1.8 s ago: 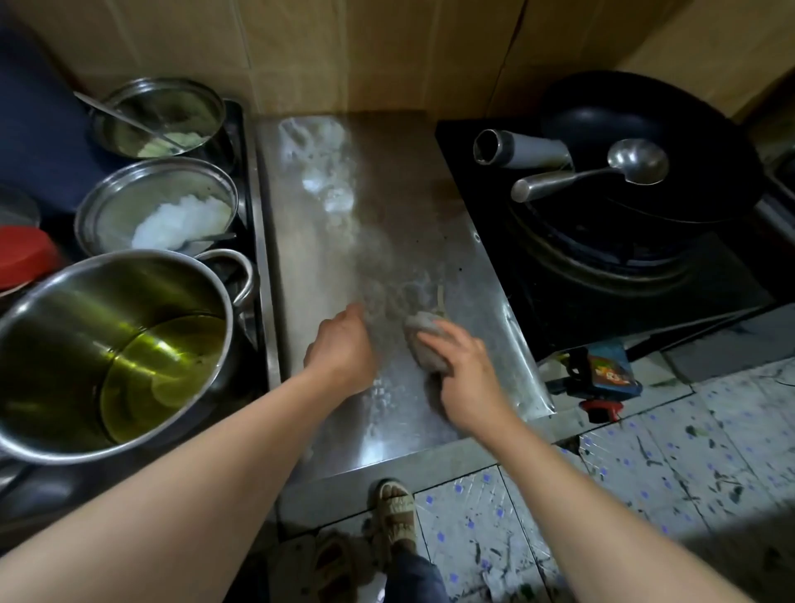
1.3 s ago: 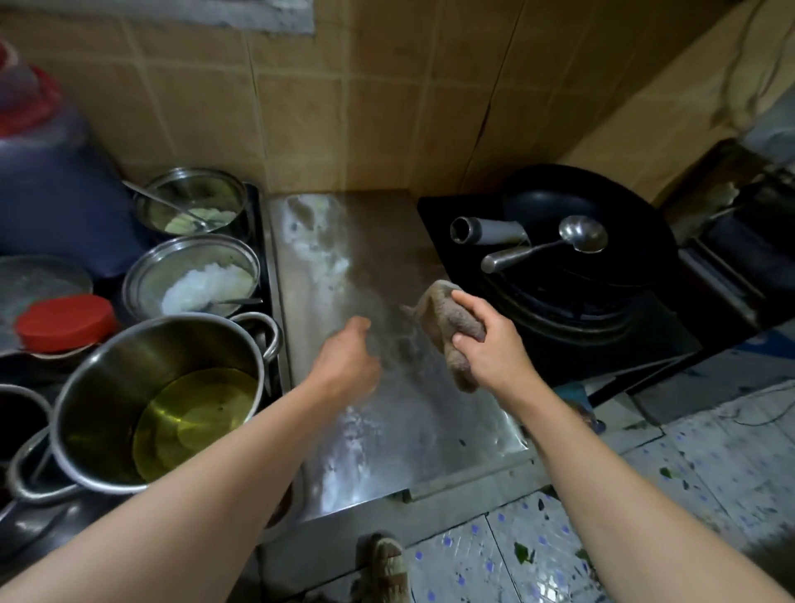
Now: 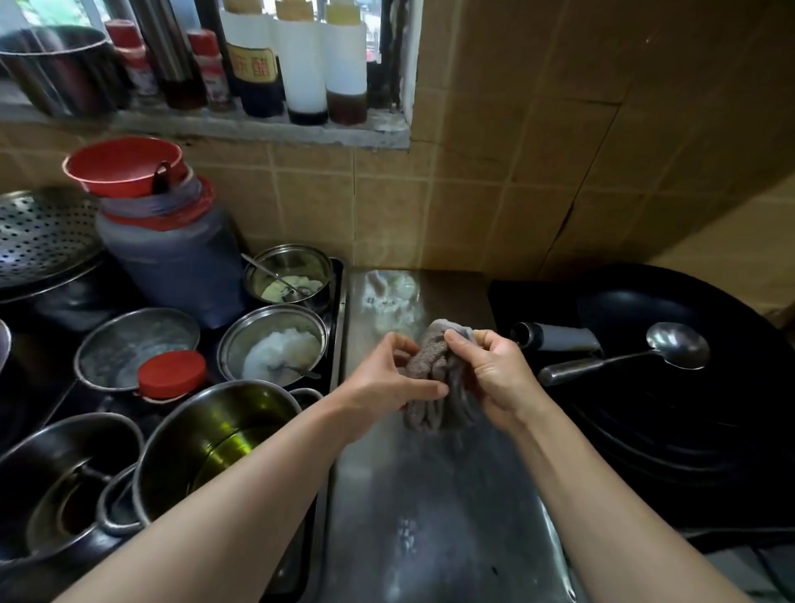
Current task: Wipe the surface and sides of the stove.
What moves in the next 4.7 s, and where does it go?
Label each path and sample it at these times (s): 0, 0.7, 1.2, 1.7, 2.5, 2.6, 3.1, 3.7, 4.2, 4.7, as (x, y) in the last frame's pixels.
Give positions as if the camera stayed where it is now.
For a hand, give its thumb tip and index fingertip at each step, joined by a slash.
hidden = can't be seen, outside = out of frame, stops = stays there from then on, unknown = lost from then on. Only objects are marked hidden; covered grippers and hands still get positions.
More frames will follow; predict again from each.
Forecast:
gray-brown cleaning cloth: (440, 373) (397, 378) (392, 360) (405, 349) (413, 331) (417, 326) (414, 301) (449, 289) (482, 275) (464, 272)
left hand: (446, 388)/(422, 354) (381, 344)/(381, 349) (374, 293)/(393, 323) (383, 300)/(390, 315) (392, 319)/(386, 315) (395, 314)/(388, 311) (383, 314)/(375, 292) (377, 300)/(375, 274) (405, 297)/(405, 268) (387, 294)/(385, 266)
right hand: (443, 334)/(451, 338) (419, 361)/(430, 344) (416, 354)/(403, 372) (427, 353)/(414, 352) (421, 333)/(427, 329) (423, 324)/(430, 323) (408, 328)/(421, 309) (436, 297)/(445, 281) (463, 290)/(474, 274) (450, 285)/(452, 273)

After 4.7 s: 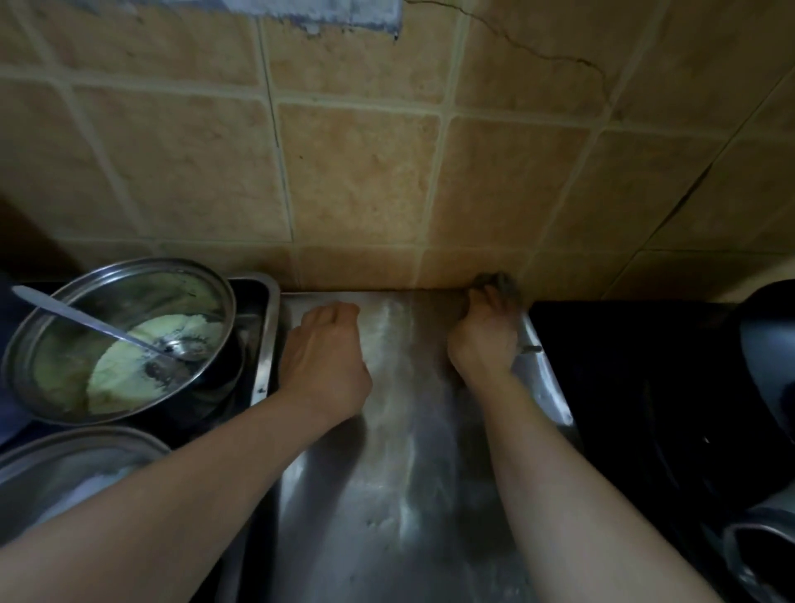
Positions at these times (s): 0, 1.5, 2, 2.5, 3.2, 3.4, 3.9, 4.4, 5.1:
gray-brown cleaning cloth: (494, 293) (313, 332) (310, 388) (334, 384) (447, 350) (479, 351) (537, 340) (581, 427) (515, 405)
left hand: (357, 353)/(353, 294) (292, 402)/(259, 329) (298, 436)/(264, 361) (307, 443)/(264, 357) (397, 441)/(371, 356) (422, 437)/(402, 353) (443, 444)/(432, 368) (462, 507)/(454, 417) (410, 541)/(404, 438)
right hand: (470, 317)/(471, 294) (331, 346)/(297, 316) (336, 416)/(279, 394) (373, 417)/(323, 379) (464, 389)/(440, 341) (481, 387)/(471, 350) (519, 370)/(517, 334) (559, 482)/(557, 437) (512, 455)/(496, 395)

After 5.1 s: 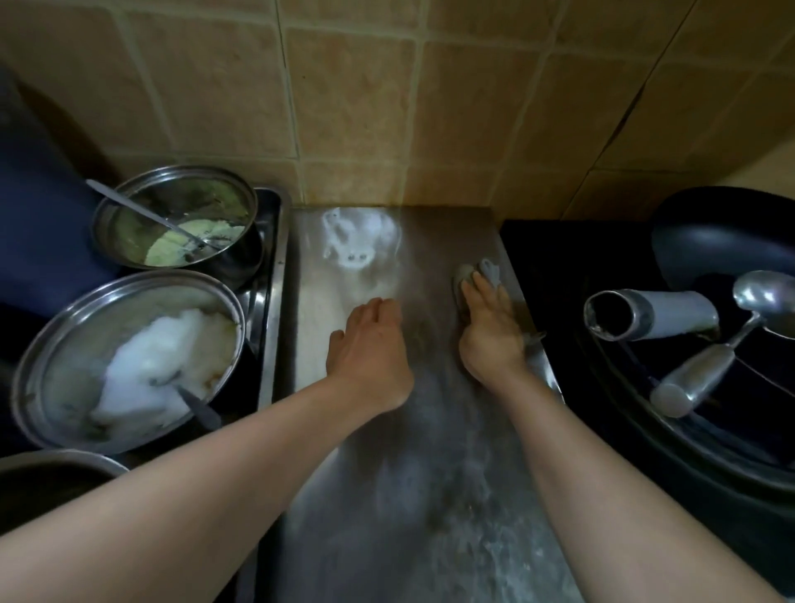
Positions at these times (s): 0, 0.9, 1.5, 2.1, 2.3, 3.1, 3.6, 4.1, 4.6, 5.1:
gray-brown cleaning cloth: (477, 283) (368, 311) (322, 308) (309, 346) (304, 399) (419, 360) (483, 357) (530, 370) (505, 443) (417, 435)
left hand: (393, 357)/(390, 294) (335, 416)/(315, 340) (307, 435)/(264, 353) (313, 482)/(259, 401) (310, 523)/(252, 438) (378, 528)/(332, 443) (458, 517)/(427, 430) (505, 531)/(476, 444) (490, 589)/(452, 487) outside/(357, 540)
right hand: (473, 317)/(464, 280) (394, 347)/(353, 299) (350, 334)/(308, 293) (344, 367)/(293, 341) (343, 430)/(288, 414) (454, 390)/(407, 358) (516, 397)/(474, 354) (549, 416)/(517, 361) (537, 489)/(490, 431) (457, 466)/(402, 425)

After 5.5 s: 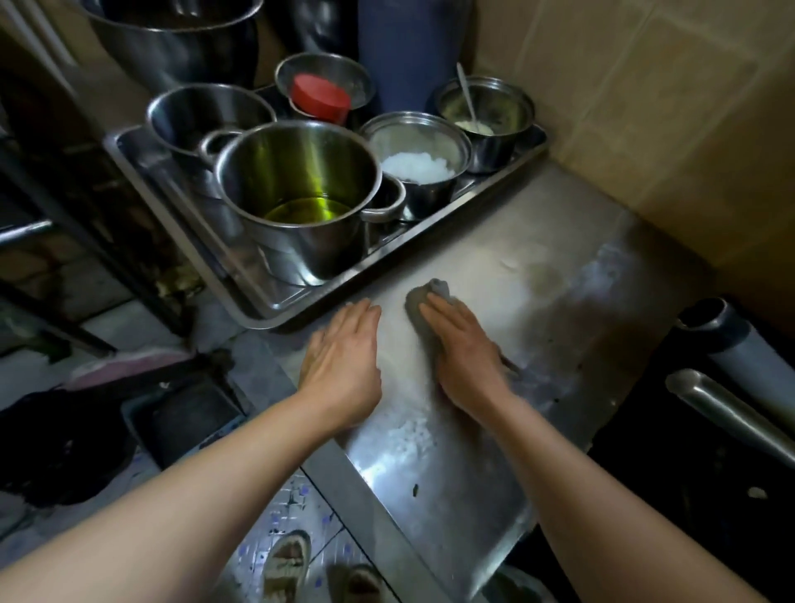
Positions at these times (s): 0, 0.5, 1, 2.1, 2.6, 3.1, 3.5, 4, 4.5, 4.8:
gray-brown cleaning cloth: (426, 307) (419, 269) (340, 321) (370, 323) (442, 346) (459, 402) (464, 452) (488, 442) (418, 503) (334, 551)
left hand: (373, 358)/(374, 290) (354, 350)/(358, 280) (293, 366)/(298, 290) (277, 408)/(284, 332) (352, 416)/(364, 345) (368, 462)/(387, 391) (387, 482)/(405, 400) (408, 504)/(422, 423) (336, 560)/(337, 467) (289, 585)/(280, 486)
right hand: (442, 334)/(424, 306) (417, 285)/(409, 266) (350, 353)/(326, 321) (385, 351)/(369, 318) (460, 395)/(435, 348) (471, 457)/(451, 404) (481, 511)/(460, 455) (505, 505)/(484, 450) (446, 576)/(412, 500) outside/(328, 543)

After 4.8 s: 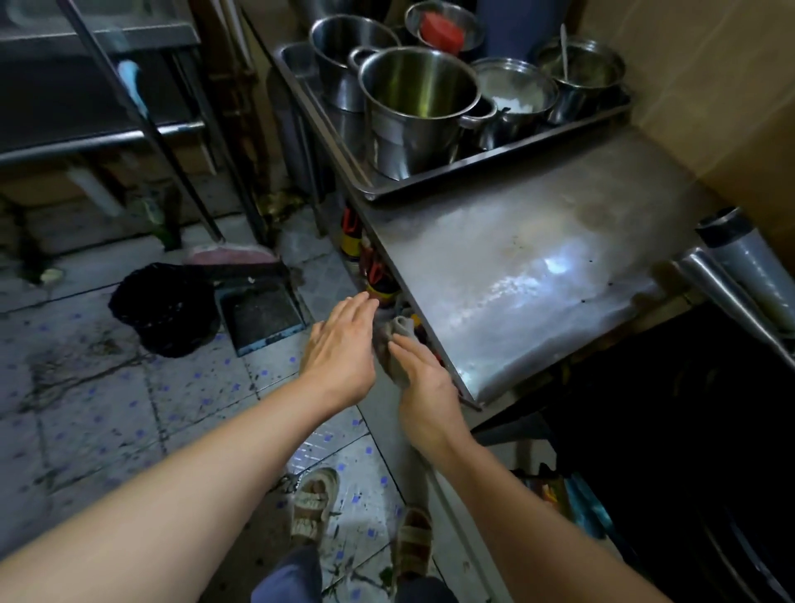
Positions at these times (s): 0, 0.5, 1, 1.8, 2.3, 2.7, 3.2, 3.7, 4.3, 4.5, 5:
gray-brown cleaning cloth: (396, 341) (460, 314) (546, 324) (536, 352) (484, 388) (428, 355) (385, 229) (389, 232) (439, 319) (449, 341) (467, 381)
left hand: (367, 344)/(372, 283) (392, 348)/(401, 287) (468, 353)/(485, 294) (469, 353)/(489, 298) (426, 354)/(447, 298) (382, 323)/(404, 269) (323, 266)/(321, 208) (329, 266)/(335, 215) (380, 331)/(387, 278) (397, 353)/(400, 299) (433, 388)/(431, 327)
right hand: (419, 385)/(393, 335) (470, 352)/(464, 310) (568, 361)/(559, 322) (512, 377)/(545, 343) (457, 404)/(487, 386) (406, 378)/(417, 357) (362, 247)/(361, 228) (368, 244)/(367, 223) (414, 375)/(441, 337) (428, 398)/(462, 360) (473, 434)/(473, 402)

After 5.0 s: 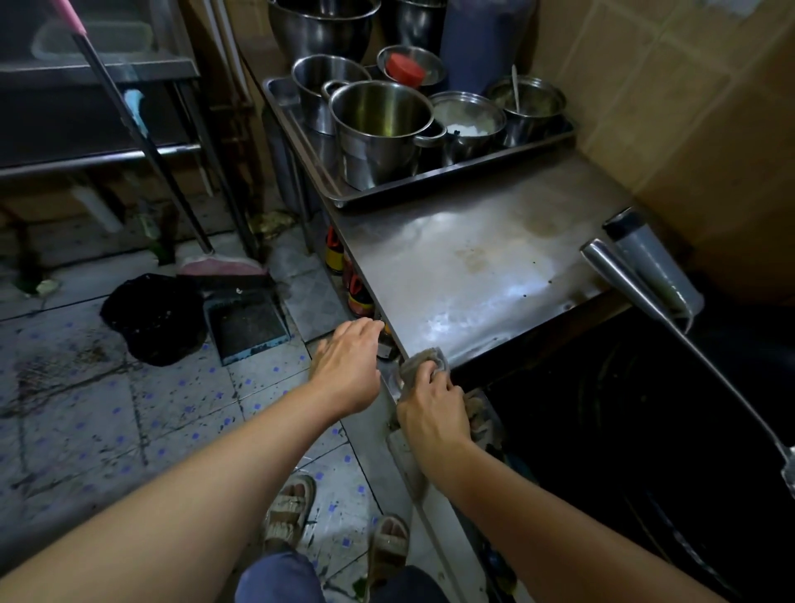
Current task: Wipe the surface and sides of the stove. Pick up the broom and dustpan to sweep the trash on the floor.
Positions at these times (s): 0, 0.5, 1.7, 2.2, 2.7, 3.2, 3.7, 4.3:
gray-brown cleaning cloth: (425, 370) (448, 311) (418, 249) stops
left hand: (379, 361)/(380, 309) (386, 335)/(384, 277) (223, 231)/(212, 184) (96, 154)/(74, 110) (57, 74)/(35, 36) (57, 58)/(45, 21) (32, 68)/(55, 39) outside/(16, 40)
right hand: (416, 404)/(420, 380) (455, 349)/(442, 315) (269, 213)/(272, 180) (148, 157)/(151, 117) (124, 79)/(126, 42) (125, 62)/(135, 37) (80, 80)/(118, 51) (33, 80)/(76, 58)

